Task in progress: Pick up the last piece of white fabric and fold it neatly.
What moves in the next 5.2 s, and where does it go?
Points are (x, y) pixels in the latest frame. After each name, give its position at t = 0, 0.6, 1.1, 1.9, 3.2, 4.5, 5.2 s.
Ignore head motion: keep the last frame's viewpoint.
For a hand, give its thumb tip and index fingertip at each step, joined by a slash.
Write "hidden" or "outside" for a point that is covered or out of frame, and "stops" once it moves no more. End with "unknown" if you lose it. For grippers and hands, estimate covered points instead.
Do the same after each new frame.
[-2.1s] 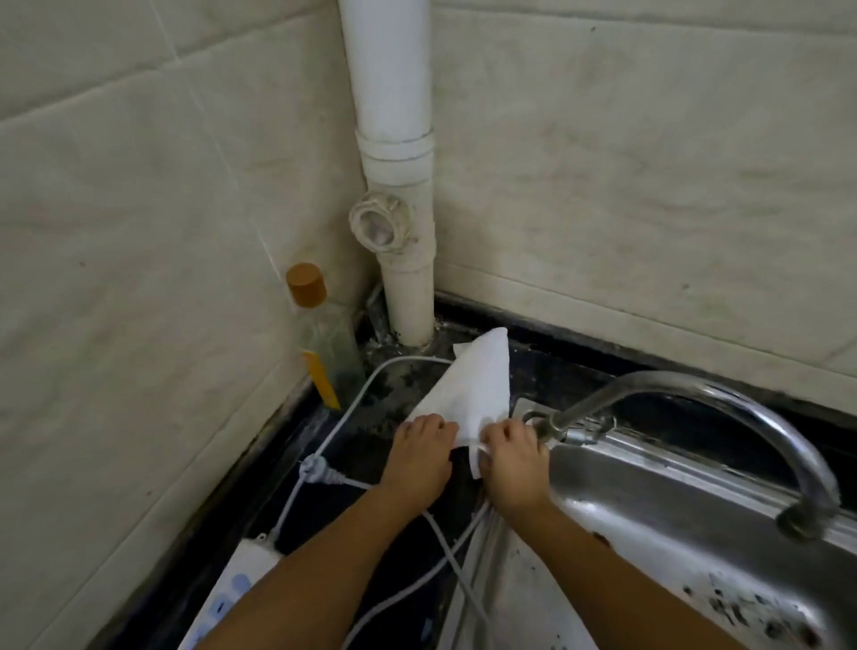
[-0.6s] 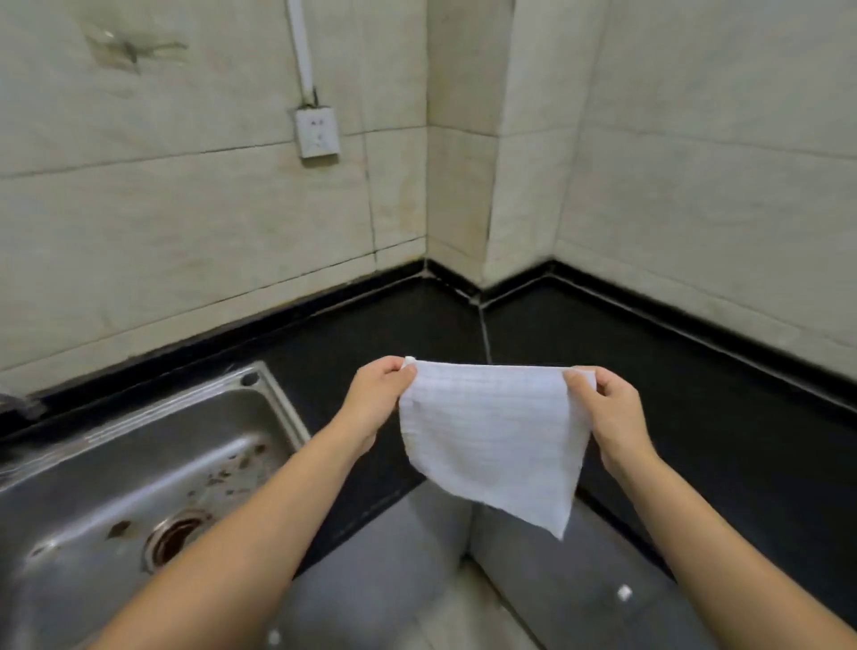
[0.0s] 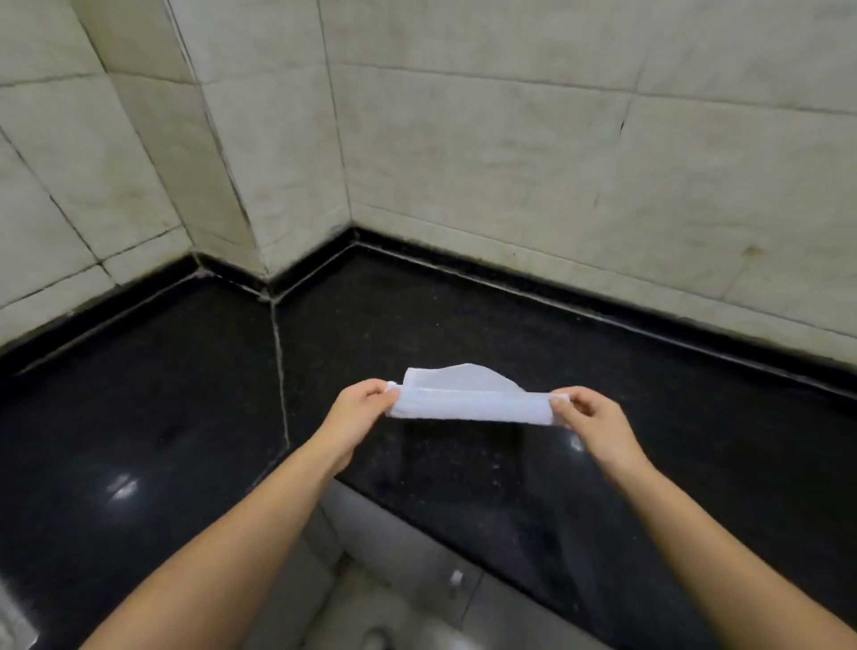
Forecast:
white fabric cloth: (471, 399) (475, 432) (474, 429) (465, 432) (512, 438) hidden hidden
left hand: (396, 394)/(397, 406) (419, 397)/(419, 403) (417, 392)/(419, 395) (405, 430)/(399, 431) (490, 422)/(468, 420) unknown
right hand: (552, 402)/(545, 404) (535, 416)/(536, 418) (540, 416)/(537, 418) (426, 387)/(420, 388) (537, 435)/(555, 438) unknown

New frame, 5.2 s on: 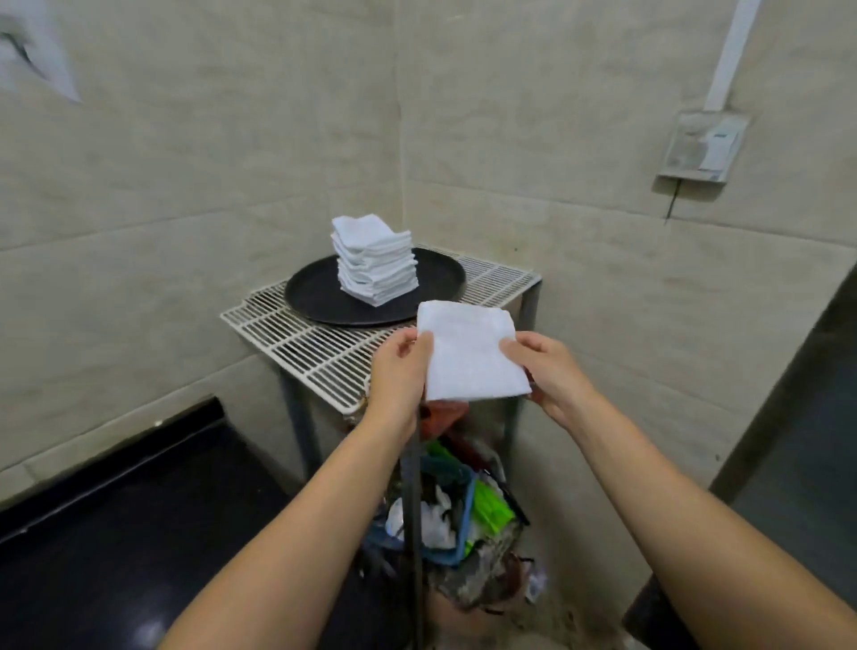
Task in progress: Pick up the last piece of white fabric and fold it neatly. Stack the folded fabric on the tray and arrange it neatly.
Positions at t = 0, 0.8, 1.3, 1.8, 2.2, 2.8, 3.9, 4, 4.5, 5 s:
white fabric cloth: (470, 351) (374, 212) (375, 232) stops
left hand: (428, 336)/(440, 341) (337, 218)/(339, 219) (341, 241)/(341, 243) (319, 254)/(334, 279) (330, 249)/(368, 259) (338, 255)/(370, 260) (363, 233)/(374, 250) (365, 236)/(375, 250) (356, 231)/(378, 255) (357, 232)/(380, 255)
right hand: (499, 342)/(494, 342) (382, 211)/(388, 211) (385, 230)/(381, 230) (400, 234)/(390, 256) (389, 240)/(381, 245) (395, 238)/(378, 258) (420, 245)/(435, 252) (419, 245)/(435, 252) (423, 263)/(437, 273) (418, 255)/(430, 268)

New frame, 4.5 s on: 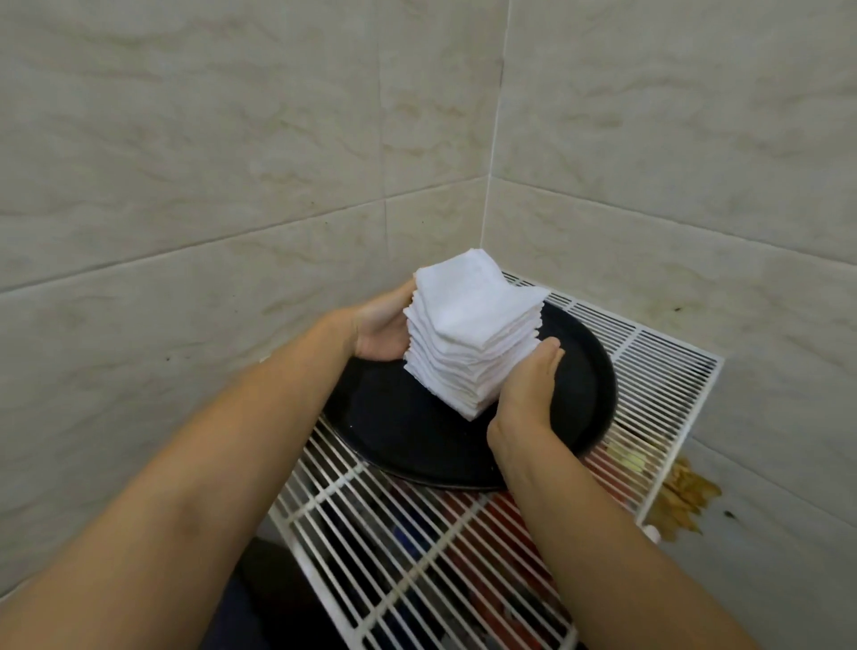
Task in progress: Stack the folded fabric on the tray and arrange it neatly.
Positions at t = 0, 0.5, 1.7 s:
left hand: (434, 277)/(470, 319) (438, 281)/(473, 321) (391, 316)/(425, 336)
right hand: (550, 343)/(558, 348) (541, 329)/(545, 337) (495, 271)/(456, 315)

